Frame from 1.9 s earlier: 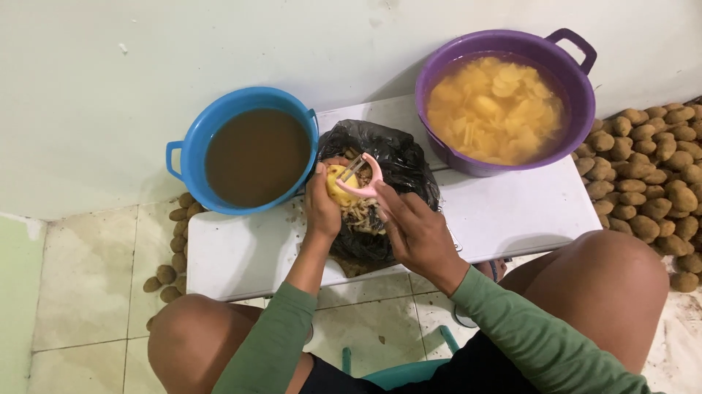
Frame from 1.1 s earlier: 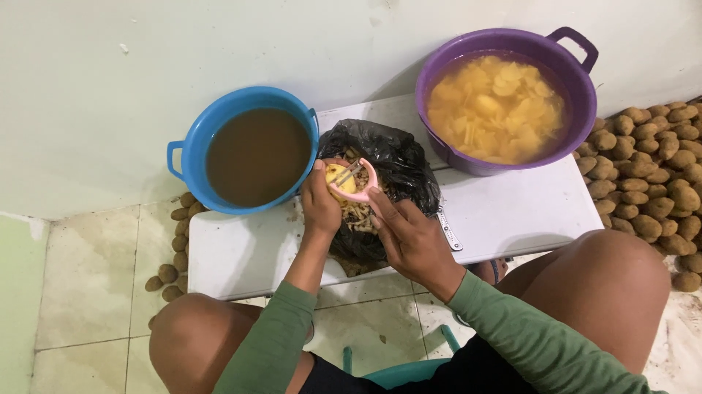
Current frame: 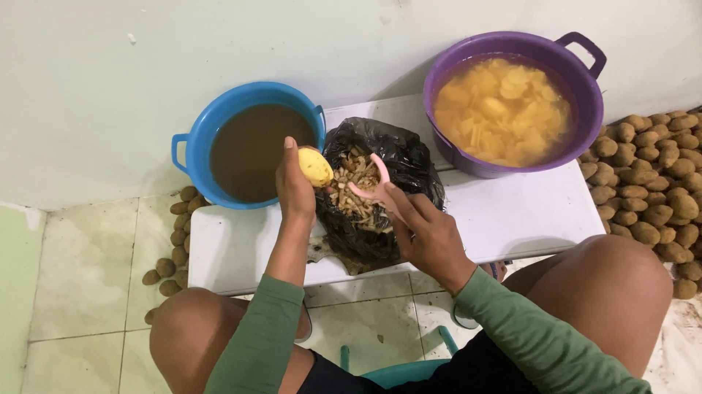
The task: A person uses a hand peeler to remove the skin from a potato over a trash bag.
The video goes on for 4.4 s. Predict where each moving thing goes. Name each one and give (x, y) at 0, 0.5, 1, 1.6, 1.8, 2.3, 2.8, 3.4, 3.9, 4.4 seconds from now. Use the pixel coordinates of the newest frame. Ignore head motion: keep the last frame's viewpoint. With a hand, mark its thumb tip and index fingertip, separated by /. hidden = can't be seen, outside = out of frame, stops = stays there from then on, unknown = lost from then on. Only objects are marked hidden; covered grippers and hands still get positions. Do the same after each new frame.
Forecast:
peeled yellow potato: (315, 166) (325, 172) (334, 178) (324, 178) (321, 178) (307, 164) (342, 172) (317, 167) (329, 163) (338, 172)
pink Y-shaped peeler: (375, 186) (380, 183) (361, 194) (357, 200) (354, 201) (358, 198) (366, 188) (369, 189) (386, 174) (370, 187)
left hand: (284, 141)/(320, 154) (299, 143)/(331, 154) (313, 161)/(337, 169) (301, 169)/(328, 171) (295, 169)/(322, 169) (275, 146)/(305, 146) (317, 153)/(345, 158) (294, 143)/(314, 147) (311, 147)/(327, 155) (321, 148)/(342, 156)
right hand: (396, 214)/(386, 185) (402, 208)/(391, 181) (378, 226)/(367, 198) (372, 233)/(361, 203) (371, 235)/(362, 205) (375, 230)/(366, 204) (384, 220)/(375, 189) (390, 218)/(381, 189) (404, 199)/(399, 170) (389, 217)/(383, 186)

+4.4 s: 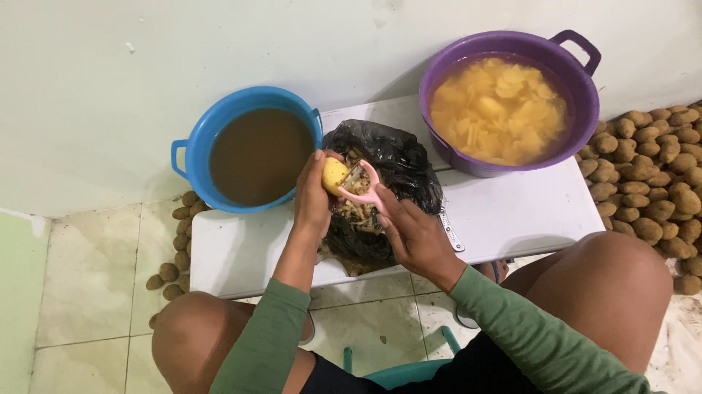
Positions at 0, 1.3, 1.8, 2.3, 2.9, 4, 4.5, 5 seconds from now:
peeled yellow potato: (335, 175) (331, 175) (334, 182) (330, 179) (327, 178) (336, 178) (330, 175) (301, 167)
left hand: (316, 151)/(338, 159) (313, 155)/(335, 162) (322, 163)/(339, 175) (314, 166)/(334, 174) (310, 166)/(330, 172) (317, 162)/(338, 168) (312, 161)/(331, 168) (281, 155)/(304, 159)
right hand: (385, 219)/(378, 188) (375, 223)/(367, 190) (373, 219)/(368, 189) (372, 223)/(364, 196) (369, 225)/(362, 189) (378, 219)/(368, 188) (379, 221)/(367, 194) (379, 230)/(371, 209)

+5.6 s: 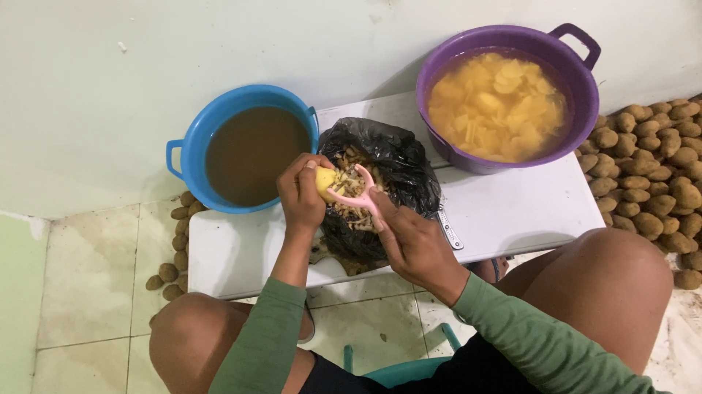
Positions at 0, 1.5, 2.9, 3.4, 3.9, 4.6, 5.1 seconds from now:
peeled yellow potato: (326, 182) (306, 177) (329, 174) (339, 181) (342, 184) (332, 181) (333, 178)
pink Y-shaped peeler: (358, 194) (345, 212) (379, 176) (366, 182) (366, 189) (361, 188) (364, 183)
left hand: (311, 162)/(332, 168) (281, 162)/(307, 165) (337, 188)/(336, 160) (356, 201)/(346, 170) (360, 202)/(352, 173) (358, 199)/(344, 171) (360, 193)/(345, 169)
right hand: (380, 223)/(368, 195) (368, 241)/(358, 214) (394, 200)/(389, 172) (384, 206)/(379, 179) (387, 210)/(380, 186) stops

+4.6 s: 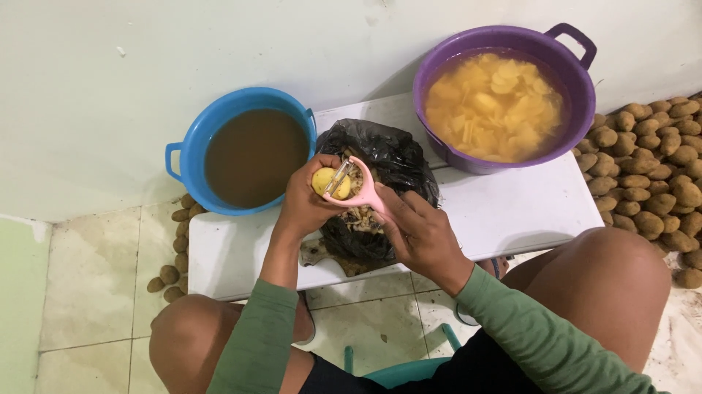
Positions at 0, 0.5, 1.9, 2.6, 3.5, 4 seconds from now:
peeled yellow potato: (330, 183) (331, 179) (308, 171) (337, 183) (325, 176) (326, 181)
pink Y-shaped peeler: (359, 189) (361, 185) (368, 181) (364, 187) (363, 188) (375, 184)
left hand: (356, 201)/(342, 172) (358, 194)/(342, 171) (332, 185)/(316, 159) (358, 194)/(347, 168) (352, 191)/(338, 167) (343, 195)/(337, 167)
right hand: (384, 215)/(376, 187) (386, 211)/(380, 185) (391, 203)/(384, 179) (386, 211)/(380, 187) (387, 208)/(380, 184) (397, 202)/(389, 182)

